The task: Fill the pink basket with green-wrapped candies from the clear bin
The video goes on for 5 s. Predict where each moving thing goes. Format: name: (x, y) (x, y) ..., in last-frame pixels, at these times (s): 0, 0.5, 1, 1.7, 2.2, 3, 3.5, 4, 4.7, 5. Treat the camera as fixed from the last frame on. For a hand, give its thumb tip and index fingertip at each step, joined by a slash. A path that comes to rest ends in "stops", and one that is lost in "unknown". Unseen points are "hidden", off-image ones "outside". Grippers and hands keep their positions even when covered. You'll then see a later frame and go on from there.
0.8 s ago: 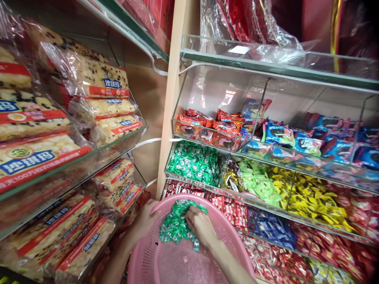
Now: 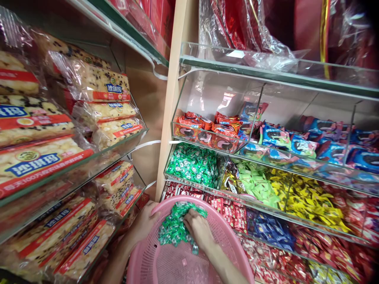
right hand: (186, 219)/(186, 224) (190, 186)/(187, 187) (203, 175)/(197, 176) (186, 216)/(183, 219) (185, 219)/(185, 223) (180, 217)/(183, 220) (194, 174)/(196, 171) (198, 172)/(198, 171) (198, 224)/(197, 228) (195, 226)/(193, 230)

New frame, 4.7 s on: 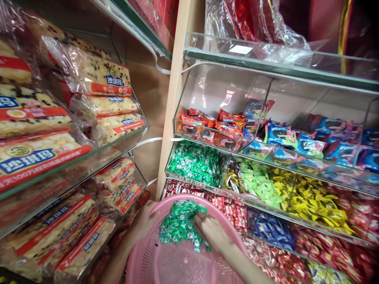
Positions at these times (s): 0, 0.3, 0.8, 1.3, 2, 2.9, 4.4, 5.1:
right hand: (198, 222)/(197, 226) (195, 223)/(194, 227) (194, 222)/(192, 225) (192, 220)/(194, 222) (183, 169)/(183, 169) (202, 224)/(204, 229) (197, 237)/(198, 239) (195, 223)/(195, 227)

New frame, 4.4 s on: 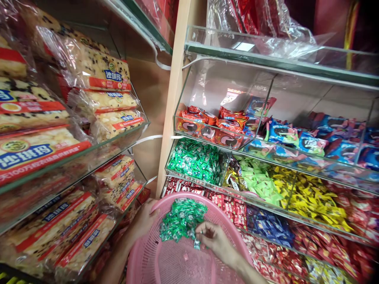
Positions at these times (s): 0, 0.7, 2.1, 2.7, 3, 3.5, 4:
green-wrapped candy: (193, 234) hidden hidden hidden (185, 179) (184, 162) (185, 162)
right hand: (197, 234)/(198, 236) (195, 221)/(195, 224) (196, 217)/(194, 221) (193, 218)/(193, 221) (185, 186)/(186, 188) (184, 166)/(185, 165) (188, 163)/(188, 166)

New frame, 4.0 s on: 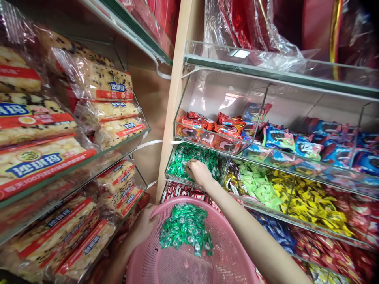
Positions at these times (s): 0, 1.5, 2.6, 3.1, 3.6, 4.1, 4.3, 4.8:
green-wrapped candy: hidden hidden (182, 191) (179, 170) (183, 168) hidden hidden hidden
right hand: (188, 167)/(188, 170) (205, 234)/(202, 235) (183, 195)/(187, 199) (178, 172)/(182, 170) (186, 170)/(185, 172) (204, 224)/(203, 227) (212, 232)/(208, 234) (205, 232)/(201, 235)

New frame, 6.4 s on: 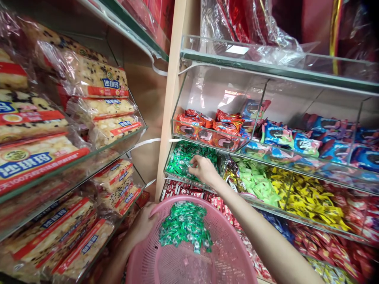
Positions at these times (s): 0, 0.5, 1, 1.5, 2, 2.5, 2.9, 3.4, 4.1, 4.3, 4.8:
green-wrapped candy: hidden hidden hidden hidden hidden hidden (178, 163) (186, 201) hidden hidden hidden
right hand: (190, 169)/(190, 165) (211, 225)/(206, 224) (206, 227)/(201, 228) (203, 223)/(199, 224) (193, 208)/(195, 209) (174, 167)/(176, 163) (179, 164)/(178, 163) (193, 209)/(188, 204) (195, 221)/(190, 223) stops

